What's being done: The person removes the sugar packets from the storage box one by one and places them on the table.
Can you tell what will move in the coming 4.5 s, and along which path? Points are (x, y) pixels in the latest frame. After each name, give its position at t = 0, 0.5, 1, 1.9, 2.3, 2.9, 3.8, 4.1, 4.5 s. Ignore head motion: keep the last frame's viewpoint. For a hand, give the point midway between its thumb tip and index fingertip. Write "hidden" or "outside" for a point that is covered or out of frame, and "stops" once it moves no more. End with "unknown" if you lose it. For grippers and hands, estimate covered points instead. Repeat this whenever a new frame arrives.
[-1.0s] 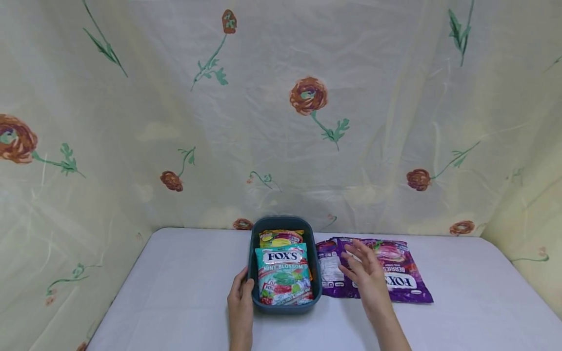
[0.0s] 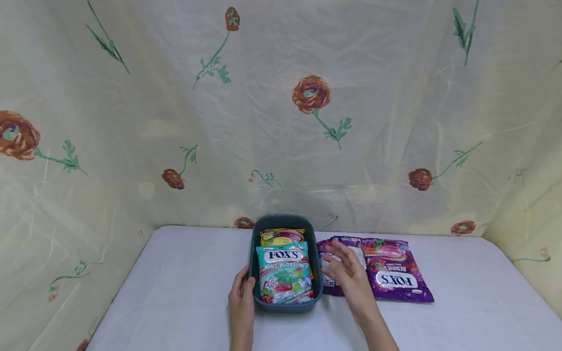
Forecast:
teal Fox's Mint Blossom candy bag: (285, 275) (285, 275) (285, 275) (284, 274) (283, 272) (281, 269) (278, 266) stops
right hand: (339, 243) (333, 244) (318, 251) (303, 253) (300, 256) (300, 262) (295, 263) stops

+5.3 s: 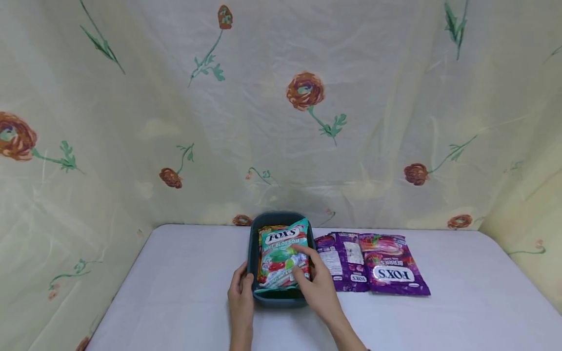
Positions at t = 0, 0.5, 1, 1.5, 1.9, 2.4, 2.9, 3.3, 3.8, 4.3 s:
teal Fox's Mint Blossom candy bag: (284, 257) (285, 254) (286, 255) (285, 254) (288, 254) (295, 256) (300, 259) (305, 261) (310, 264) (322, 269)
right hand: (303, 250) (311, 247) (312, 246) (312, 246) (314, 246) (321, 247) (326, 251) (331, 252) (336, 256) (348, 261)

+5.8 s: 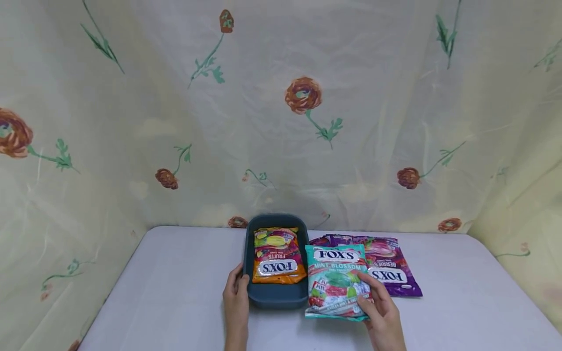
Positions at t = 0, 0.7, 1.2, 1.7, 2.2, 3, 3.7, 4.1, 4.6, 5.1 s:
teal Fox's Mint Blossom candy bag: (337, 282) (345, 287) (346, 296) (345, 301) (343, 304) (343, 307) (342, 307) (346, 304) stops
right hand: (363, 274) (369, 281) (368, 287) (364, 292) (363, 298) (362, 302) (365, 298) (365, 288) (315, 266) (296, 252)

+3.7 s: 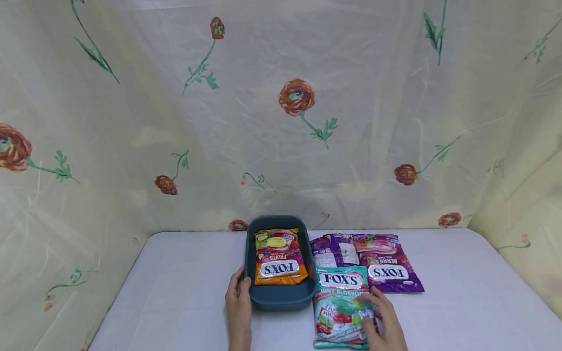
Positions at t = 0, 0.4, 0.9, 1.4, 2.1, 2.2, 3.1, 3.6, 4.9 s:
right hand: (367, 297) (366, 286) (315, 266) (296, 253) (295, 246) (295, 245) (291, 249) (290, 249) (292, 242)

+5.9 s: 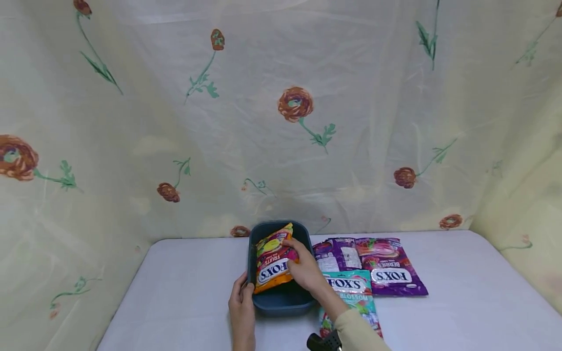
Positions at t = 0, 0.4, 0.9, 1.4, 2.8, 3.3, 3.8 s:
orange Fox's Fruits candy bag: (276, 259) (276, 259) (277, 254) (281, 254) (301, 266) (312, 272) (321, 277)
right hand: (296, 244) (297, 243) (299, 239) (305, 240) (328, 250) (339, 256) (347, 261)

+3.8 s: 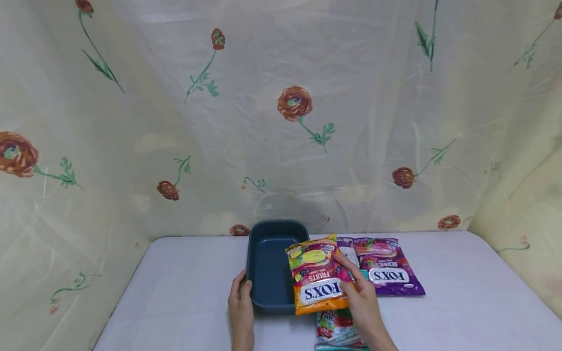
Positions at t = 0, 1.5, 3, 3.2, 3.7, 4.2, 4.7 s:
orange Fox's Fruits candy bag: (319, 276) (345, 283) (377, 296) (381, 298) (387, 301) (390, 304) (394, 308)
right hand: (345, 260) (371, 269) (403, 282) (407, 284) (412, 286) (415, 291) (419, 294)

